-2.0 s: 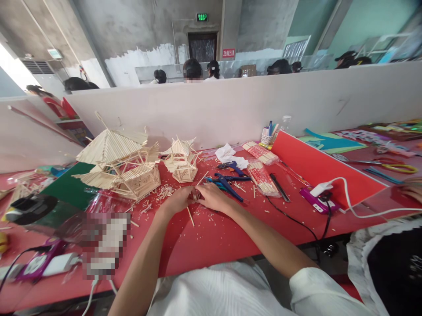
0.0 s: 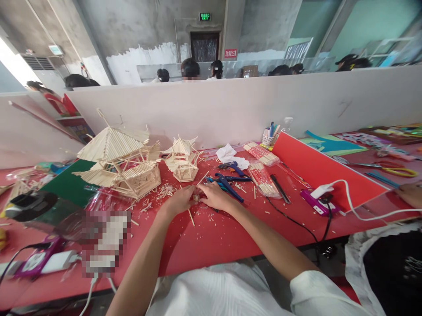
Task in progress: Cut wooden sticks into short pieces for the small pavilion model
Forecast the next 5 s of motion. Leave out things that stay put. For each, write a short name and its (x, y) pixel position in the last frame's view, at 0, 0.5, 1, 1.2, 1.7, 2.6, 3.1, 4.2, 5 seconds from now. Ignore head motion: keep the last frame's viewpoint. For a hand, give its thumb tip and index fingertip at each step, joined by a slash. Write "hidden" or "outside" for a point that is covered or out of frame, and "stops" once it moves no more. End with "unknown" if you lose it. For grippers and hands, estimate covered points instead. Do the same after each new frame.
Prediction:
long thin wooden stick: (202, 178) (202, 178) (202, 178) (202, 178) (202, 178) (202, 178) (202, 178) hidden (214, 176)
left hand: (195, 202)/(196, 196) (194, 201)/(197, 196) (196, 201)/(197, 196) (196, 201)/(198, 196) (187, 199)/(197, 195) (191, 199)/(197, 195) (186, 196)/(195, 194) unknown
right hand: (201, 199)/(195, 189) (201, 200)/(196, 191) (200, 201)/(196, 189) (199, 200)/(196, 189) (199, 201)/(195, 189) (199, 200)/(195, 189) (199, 201)/(194, 190) (202, 190)/(197, 186) (202, 180)/(205, 182)

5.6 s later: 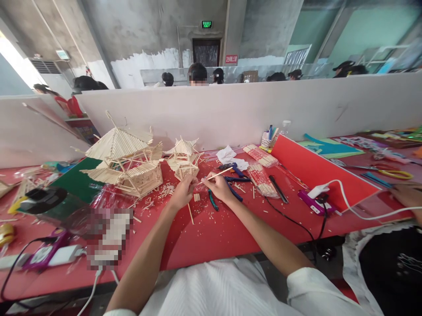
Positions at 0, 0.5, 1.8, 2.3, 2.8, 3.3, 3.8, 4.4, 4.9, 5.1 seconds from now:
long thin wooden stick: (215, 176) (215, 174) (205, 168) (207, 169) (207, 170) stops
left hand: (194, 185)/(197, 185) (188, 185)/(192, 183) (194, 198)/(198, 188) (200, 190)/(204, 179) (199, 191)/(205, 181) (197, 188)/(203, 180) (199, 186)/(201, 187) (199, 187)/(201, 188) (196, 192)/(201, 192) (197, 190)/(200, 191)

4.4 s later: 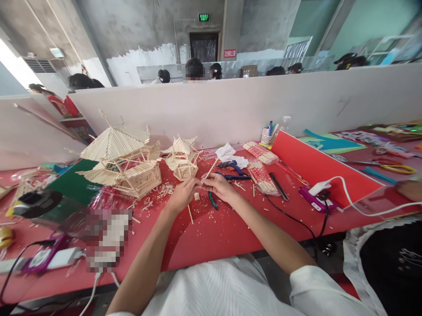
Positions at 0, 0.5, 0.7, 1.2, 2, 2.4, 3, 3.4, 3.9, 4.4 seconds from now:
right hand: (203, 181)/(203, 179) (201, 185)/(202, 182) (199, 187)/(201, 184) (200, 185)/(202, 182) (200, 185)/(202, 179) (199, 184)/(201, 182) (199, 185)/(199, 183) (199, 186)/(199, 183) (206, 179)/(204, 176) (221, 189)/(224, 177)

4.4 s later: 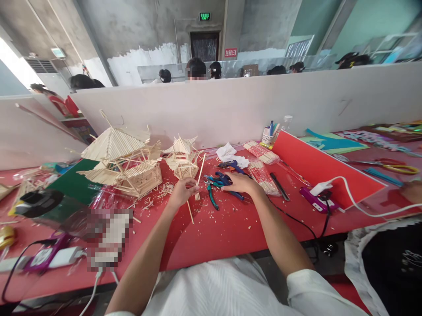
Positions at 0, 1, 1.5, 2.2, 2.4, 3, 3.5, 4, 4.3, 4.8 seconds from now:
dark blue cutting pliers: (229, 183) (225, 178) (237, 162) (236, 163) (233, 164) (224, 166) (213, 172) (212, 177) (211, 181) (209, 185)
right hand: (222, 189)/(224, 177) (220, 178)/(215, 176) (247, 152)/(232, 165) (249, 154)/(230, 165) (244, 154)/(229, 168) (232, 159)/(222, 174) (214, 172)/(217, 182) (211, 179)/(216, 179) (209, 184)/(217, 186) (206, 187)/(218, 191)

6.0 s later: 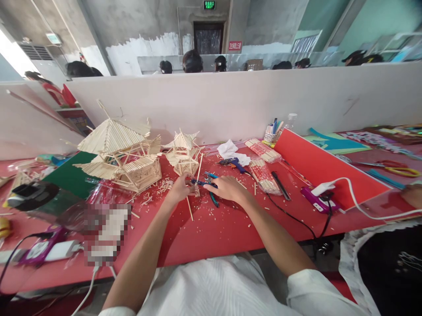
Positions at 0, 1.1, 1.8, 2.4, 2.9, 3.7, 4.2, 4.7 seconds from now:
long thin wooden stick: (199, 170) (203, 167) (205, 161) (202, 167) (200, 166) (196, 164) (195, 170) (195, 170)
dark blue cutting pliers: (208, 184) (212, 180) (214, 176) (212, 181) (209, 182) (213, 180) (228, 172) (229, 175)
left hand: (201, 188)/(193, 179) (197, 183)/(194, 178) (192, 189)/(193, 192) (193, 184)/(202, 171) (197, 185)/(205, 177) (198, 182)/(203, 179) (190, 189)/(196, 190) (187, 188)/(192, 190)
right hand: (204, 186)/(215, 191) (208, 181)/(217, 186) (209, 178)/(217, 182) (208, 182)/(216, 184) (205, 184)/(213, 185) (209, 183)/(219, 185) (223, 174)/(230, 169) (221, 175)/(225, 169)

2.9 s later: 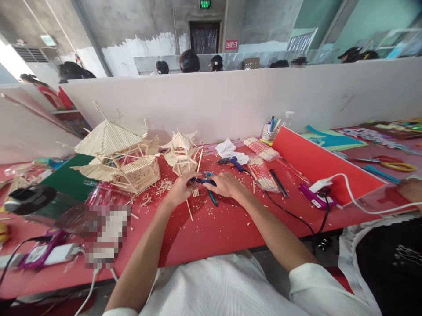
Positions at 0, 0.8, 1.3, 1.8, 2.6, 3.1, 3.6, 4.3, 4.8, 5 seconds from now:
long thin wooden stick: (198, 166) (195, 164) (193, 170) (193, 170) (203, 172) (206, 190) (204, 197) stops
dark blue cutting pliers: (208, 182) (212, 180) (226, 171) (228, 174) stops
left hand: (195, 185)/(203, 176) (197, 182)/(202, 179) (189, 189)/(195, 190) (186, 188)/(191, 190) (195, 189)/(203, 192) (195, 183)/(197, 181) (196, 181)/(195, 179) (199, 179)/(197, 177) (193, 180)/(194, 179) (193, 190)/(197, 181)
right hand: (204, 184)/(212, 184) (207, 183)/(218, 184) (221, 173)/(229, 168) (220, 174)/(224, 168) (201, 175)/(201, 177) (203, 187)/(198, 177) (201, 188)/(197, 180) (200, 180)/(199, 183) (201, 179)/(198, 180) (205, 176)/(197, 175)

